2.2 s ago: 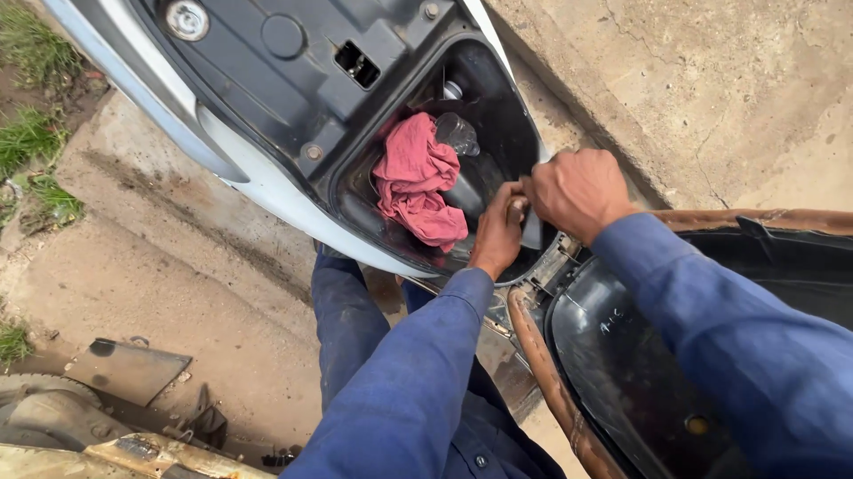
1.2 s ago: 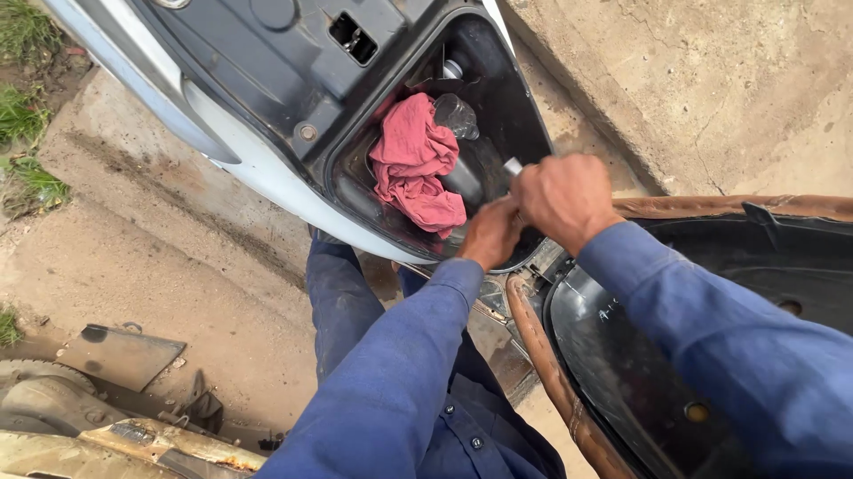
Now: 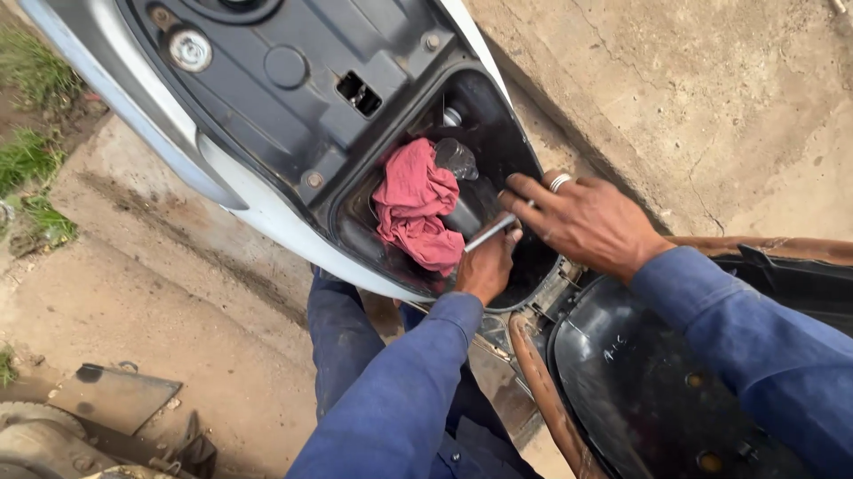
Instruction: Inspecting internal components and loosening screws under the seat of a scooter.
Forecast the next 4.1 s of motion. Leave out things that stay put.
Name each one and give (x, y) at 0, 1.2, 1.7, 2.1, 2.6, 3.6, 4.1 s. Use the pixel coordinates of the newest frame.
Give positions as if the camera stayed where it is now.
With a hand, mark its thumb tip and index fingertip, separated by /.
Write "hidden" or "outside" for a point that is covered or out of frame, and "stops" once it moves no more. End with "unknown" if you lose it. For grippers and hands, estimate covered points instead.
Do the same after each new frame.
metal T-handle socket wrench: (504, 226) (517, 237) (499, 244) (506, 265) (501, 247) (484, 232) (482, 238)
left hand: (514, 232)/(508, 227) (499, 256)/(511, 239) (512, 260)/(510, 252) (514, 261)/(513, 253) (498, 251)/(503, 243) (444, 169)/(450, 174) (387, 235)/(392, 243)
right hand: (530, 222)/(510, 192) (504, 244)/(524, 250) (512, 259)/(530, 248) (516, 256)/(529, 252) (518, 250)/(531, 246) (491, 242)/(502, 244) (492, 245)/(505, 242)

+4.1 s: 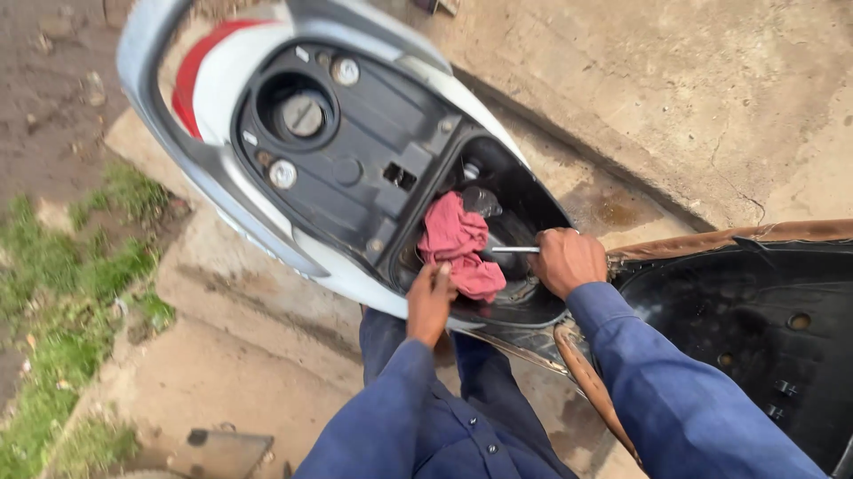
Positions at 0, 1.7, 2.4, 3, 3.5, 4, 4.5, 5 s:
metal T-handle socket wrench: (522, 250) outside (394, 470) outside outside hidden hidden hidden
pink cloth rag: (457, 243) (457, 243) (457, 243) (457, 243) (457, 243) (491, 222) (471, 186) (487, 184)
brown hinged scooter seat: (746, 353) (488, 62) (408, 112) (841, 184) (748, 385) (692, 359) stops
left hand: (447, 263)/(451, 268) outside outside outside (632, 213)/(634, 203) (475, 184)/(474, 200) (451, 159)/(456, 181) (458, 154)/(453, 157)
right hand: (531, 254)/(541, 249) outside outside outside outside outside/(699, 478) outside/(697, 468) outside/(706, 465)

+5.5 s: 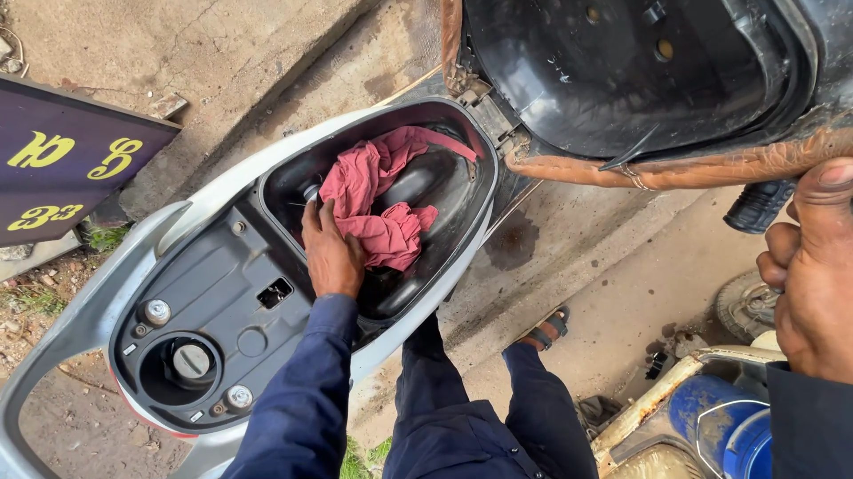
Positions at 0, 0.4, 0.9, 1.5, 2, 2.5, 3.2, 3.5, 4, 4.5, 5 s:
metal T-handle socket wrench: hidden hidden (520, 278) (472, 239) (438, 218) (413, 236) stops
pink cloth rag: (375, 202) (387, 210) (366, 190) (365, 154) (361, 191) (341, 191) (339, 212) (286, 232) (300, 204) (297, 181) (299, 185)
brown hinged scooter seat: (660, 77) (637, 72) stops
left hand: (346, 238)/(327, 200) (384, 211)/(370, 166) (416, 168)/(399, 151) (344, 174)/(342, 180) (351, 199)/(348, 200) (362, 215)/(355, 214) (353, 237)/(349, 222) (185, 282)/(193, 281) (393, 214)/(377, 173) (359, 215)/(358, 209) (250, 190)/(243, 175)
right hand: (824, 165)/(772, 174) (808, 205)/(784, 236) (529, 336)/(533, 352) (425, 312)/(439, 311) (409, 266)/(419, 248) (376, 188)/(378, 182) (392, 165)/(395, 171) (454, 99)/(457, 102) (468, 164)/(492, 150) (374, 224)/(385, 161) (384, 258)/(375, 252)

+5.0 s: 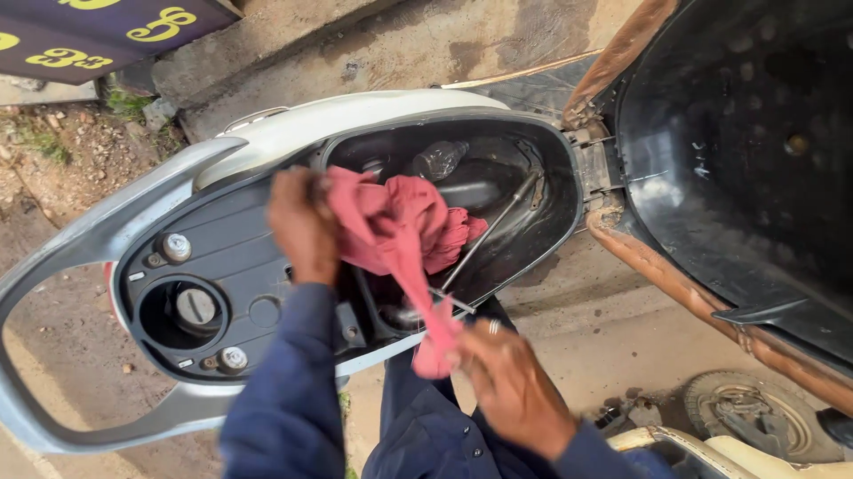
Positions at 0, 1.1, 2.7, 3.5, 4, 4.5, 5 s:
pink cloth rag: (400, 226) (386, 197) (466, 220) (441, 256) (418, 213) (445, 202) (451, 379)
small torn pink cloth strip: hidden hidden hidden (572, 456) (701, 428) (674, 364) hidden
left hand: (332, 194)/(330, 176) (389, 237)/(382, 203) (399, 190)/(370, 188) (491, 251)/(509, 263) (445, 239)/(427, 222) (466, 244)/(465, 246) (463, 456)/(453, 437)
right hand: (467, 337)/(455, 319) (581, 314)/(589, 316) (697, 461)/(693, 465) (590, 442)/(565, 437) (716, 466)/(707, 456) (666, 376)/(656, 361) (491, 331)/(476, 321)

